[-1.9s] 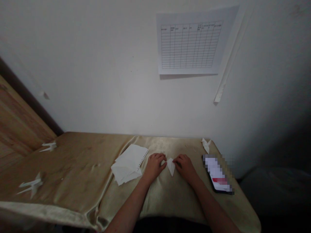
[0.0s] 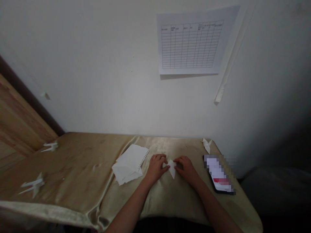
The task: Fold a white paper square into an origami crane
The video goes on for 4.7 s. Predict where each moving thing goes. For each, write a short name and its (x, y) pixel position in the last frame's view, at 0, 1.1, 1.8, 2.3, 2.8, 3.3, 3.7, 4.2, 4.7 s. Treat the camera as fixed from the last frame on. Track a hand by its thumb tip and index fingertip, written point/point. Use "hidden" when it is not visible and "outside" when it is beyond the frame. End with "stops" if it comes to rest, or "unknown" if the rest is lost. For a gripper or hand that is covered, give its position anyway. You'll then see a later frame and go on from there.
left hand: (168, 167)/(168, 164) (170, 170)/(171, 159) (171, 171)/(172, 160) (171, 172)/(171, 161) (171, 171)/(171, 162) stops

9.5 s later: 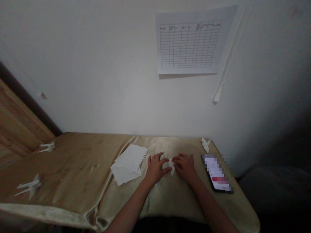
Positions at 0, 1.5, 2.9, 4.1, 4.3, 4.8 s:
left hand: (170, 169)/(169, 161) (167, 169)/(171, 161) (170, 170)/(171, 170) (171, 169)/(169, 162) stops
right hand: (176, 165)/(171, 162) (180, 167)/(173, 166) (174, 173)/(174, 170) (175, 162)/(174, 164) (172, 164)/(173, 163) (175, 164)/(173, 161)

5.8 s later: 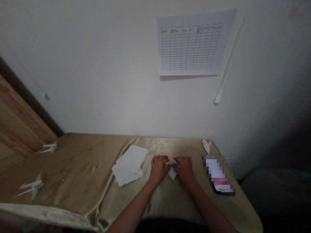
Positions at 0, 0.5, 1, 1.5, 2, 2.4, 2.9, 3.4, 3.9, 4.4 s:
left hand: (169, 166)/(170, 161) (167, 166)/(170, 160) (171, 166)/(170, 160) (168, 166)/(170, 160) (167, 165)/(170, 161) (167, 165)/(169, 162) (171, 170)/(170, 160) (171, 182)/(170, 160) stops

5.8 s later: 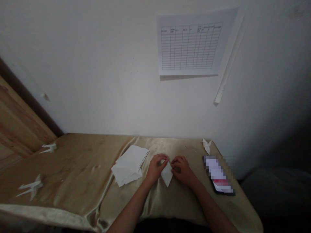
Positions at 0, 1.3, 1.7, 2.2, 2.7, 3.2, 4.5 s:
partly folded white origami paper: (167, 173) (169, 173) (168, 172) (168, 171) (169, 172) (169, 172) (171, 167)
right hand: (173, 171)/(171, 171) (172, 165)/(172, 166) (172, 166)/(172, 167) (173, 166)/(173, 167) (173, 166)/(173, 166) (172, 165)/(172, 165) (178, 163)/(176, 164)

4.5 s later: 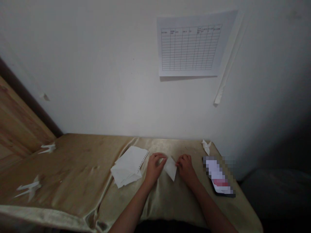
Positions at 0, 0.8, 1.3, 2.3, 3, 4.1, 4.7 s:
partly folded white origami paper: (171, 168) (173, 165) (172, 169) (172, 171) (171, 170) (174, 175) (175, 176)
left hand: (165, 159)/(166, 158) (166, 166)/(168, 164) (168, 168)/(167, 166) (167, 169)/(166, 167) (167, 170)/(166, 167) (169, 171)/(169, 170) (171, 173)/(170, 172)
right hand: (178, 164)/(176, 165) (179, 163)/(177, 164) (176, 165)/(174, 166) (169, 172)/(174, 166) (172, 180)/(174, 167) (175, 165)/(174, 163) (174, 166)/(174, 164)

